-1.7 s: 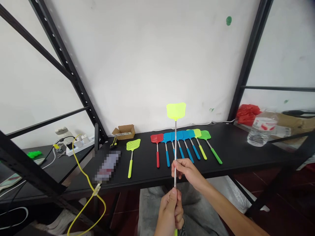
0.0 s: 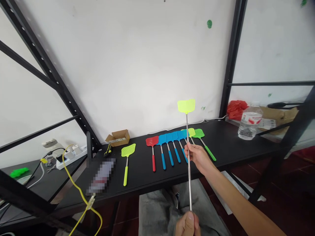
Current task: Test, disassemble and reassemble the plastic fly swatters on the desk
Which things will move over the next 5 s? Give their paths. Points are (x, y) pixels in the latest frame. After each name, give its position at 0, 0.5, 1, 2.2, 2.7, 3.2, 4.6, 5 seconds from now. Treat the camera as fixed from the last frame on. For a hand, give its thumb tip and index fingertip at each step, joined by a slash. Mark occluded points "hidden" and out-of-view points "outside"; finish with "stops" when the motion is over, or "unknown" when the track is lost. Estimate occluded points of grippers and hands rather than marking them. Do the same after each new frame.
yellow-green telescopic fly swatter: (189, 161) (179, 153) (169, 151) (186, 153) (190, 156) (172, 164) (167, 172) (167, 171)
right hand: (186, 142)/(186, 150) (177, 150)/(174, 158) (167, 165)/(167, 174) (184, 145)/(183, 152) (192, 139)/(188, 138) (179, 149)/(176, 153) (176, 153)/(172, 158) (178, 150)/(176, 155)

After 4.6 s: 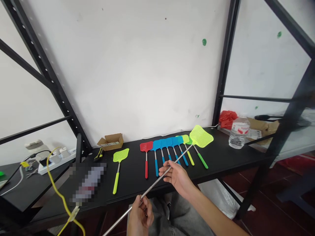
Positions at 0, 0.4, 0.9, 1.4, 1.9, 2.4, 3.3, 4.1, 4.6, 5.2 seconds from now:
yellow-green telescopic fly swatter: (159, 179) (159, 179) (157, 180) (159, 180) (159, 181) (162, 181) (160, 184) (153, 187) (148, 189) (146, 186)
left hand: (141, 194)/(147, 204) (141, 194)/(145, 205) (138, 194)/(141, 203) (137, 195)/(140, 203) (139, 197)/(142, 204) (139, 193)/(142, 215) (142, 195)/(144, 209) (142, 193)/(145, 206) (139, 193)/(146, 201) (129, 194)/(132, 205)
right hand: (170, 160)/(166, 165) (172, 157)/(169, 161) (184, 149)/(182, 151) (185, 149)/(183, 150) (184, 149)/(183, 150) (184, 149)/(183, 150) (183, 150)/(182, 152) (169, 159)/(167, 168) (181, 150)/(180, 156) (205, 142)/(204, 144)

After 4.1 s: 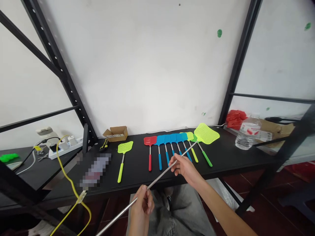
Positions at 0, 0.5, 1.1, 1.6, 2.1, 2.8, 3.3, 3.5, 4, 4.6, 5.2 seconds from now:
yellow-green telescopic fly swatter: (157, 180) (152, 181) (150, 178) (159, 183) (166, 185) (164, 186) (164, 185) (163, 185) (161, 186) stops
left hand: (146, 184)/(148, 196) (143, 184)/(150, 191) (133, 184)/(136, 194) (138, 188)/(136, 209) (143, 193)/(145, 215) (146, 193)/(148, 214) (146, 193)/(148, 215) (145, 193)/(148, 214) stops
right hand: (175, 154)/(172, 162) (187, 146)/(185, 152) (212, 139)/(210, 142) (216, 139)/(212, 141) (216, 139)/(213, 142) (209, 140)/(207, 144) (206, 141)/(203, 145) (205, 141)/(202, 145) (197, 144)/(193, 149) (195, 146)/(190, 148) (195, 147)/(190, 149)

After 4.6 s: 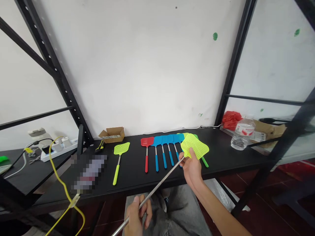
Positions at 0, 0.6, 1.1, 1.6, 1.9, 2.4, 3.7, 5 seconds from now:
yellow-green telescopic fly swatter: (156, 188) (155, 189) (154, 190) (151, 197) (150, 199) (151, 193) (161, 186) (184, 179)
left hand: (139, 195)/(143, 217) (139, 196)/(143, 217) (141, 196)/(144, 218) (142, 197)/(147, 219) (143, 196)/(149, 217) (143, 192)/(147, 209) (145, 199)/(147, 218) (166, 217)/(167, 221)
right hand: (191, 147)/(187, 150) (191, 148)/(186, 151) (190, 151)/(184, 153) (178, 160)/(171, 166) (171, 169)/(160, 179) (182, 153)/(178, 160) (192, 148)/(186, 154) (204, 138)/(198, 146)

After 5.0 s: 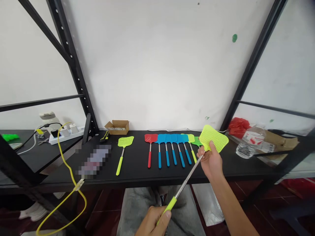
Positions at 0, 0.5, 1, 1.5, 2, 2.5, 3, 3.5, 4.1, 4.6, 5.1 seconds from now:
yellow-green telescopic fly swatter: (188, 178) (186, 177) (173, 175) (165, 172) (165, 172) (164, 172) (161, 174) (139, 149) (142, 150) stops
yellow-green telescopic fly swatter: (122, 155) (122, 155) (122, 155) (122, 155) (122, 155) (122, 155) (122, 155) (122, 155) (122, 155) (121, 155) (134, 147)
right hand: (213, 140)/(206, 147) (209, 142)/(202, 148) (186, 151)/(177, 152) (167, 164)/(159, 168) (165, 164)/(159, 169) (164, 165)/(157, 169) (160, 168)/(154, 172) (161, 168)/(153, 173) (161, 167)/(154, 174) (161, 168)/(154, 175) (162, 166)/(156, 171)

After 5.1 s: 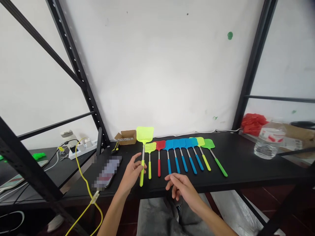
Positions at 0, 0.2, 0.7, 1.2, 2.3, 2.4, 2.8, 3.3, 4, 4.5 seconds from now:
yellow-green telescopic fly swatter: (143, 156) (157, 162) (172, 177) (172, 176) (174, 181) (174, 181) (174, 182) (174, 183) (176, 182) (177, 182)
left hand: (144, 166)/(143, 155) (156, 175)/(158, 166) (174, 173)/(177, 183) (175, 176)/(176, 182) (177, 175)/(177, 186) (177, 176)/(177, 188) (176, 176)/(177, 188) (177, 178)/(175, 190) (178, 181)/(174, 192) (177, 182)/(174, 193)
right hand: (172, 174)/(166, 180) (175, 168)/(169, 167) (176, 166)/(171, 170) (175, 169)/(174, 175) (175, 170)/(175, 175) (175, 170)/(175, 175) (176, 168)/(175, 174) (176, 168)/(176, 174) (179, 165)/(178, 171) (180, 164)/(179, 169)

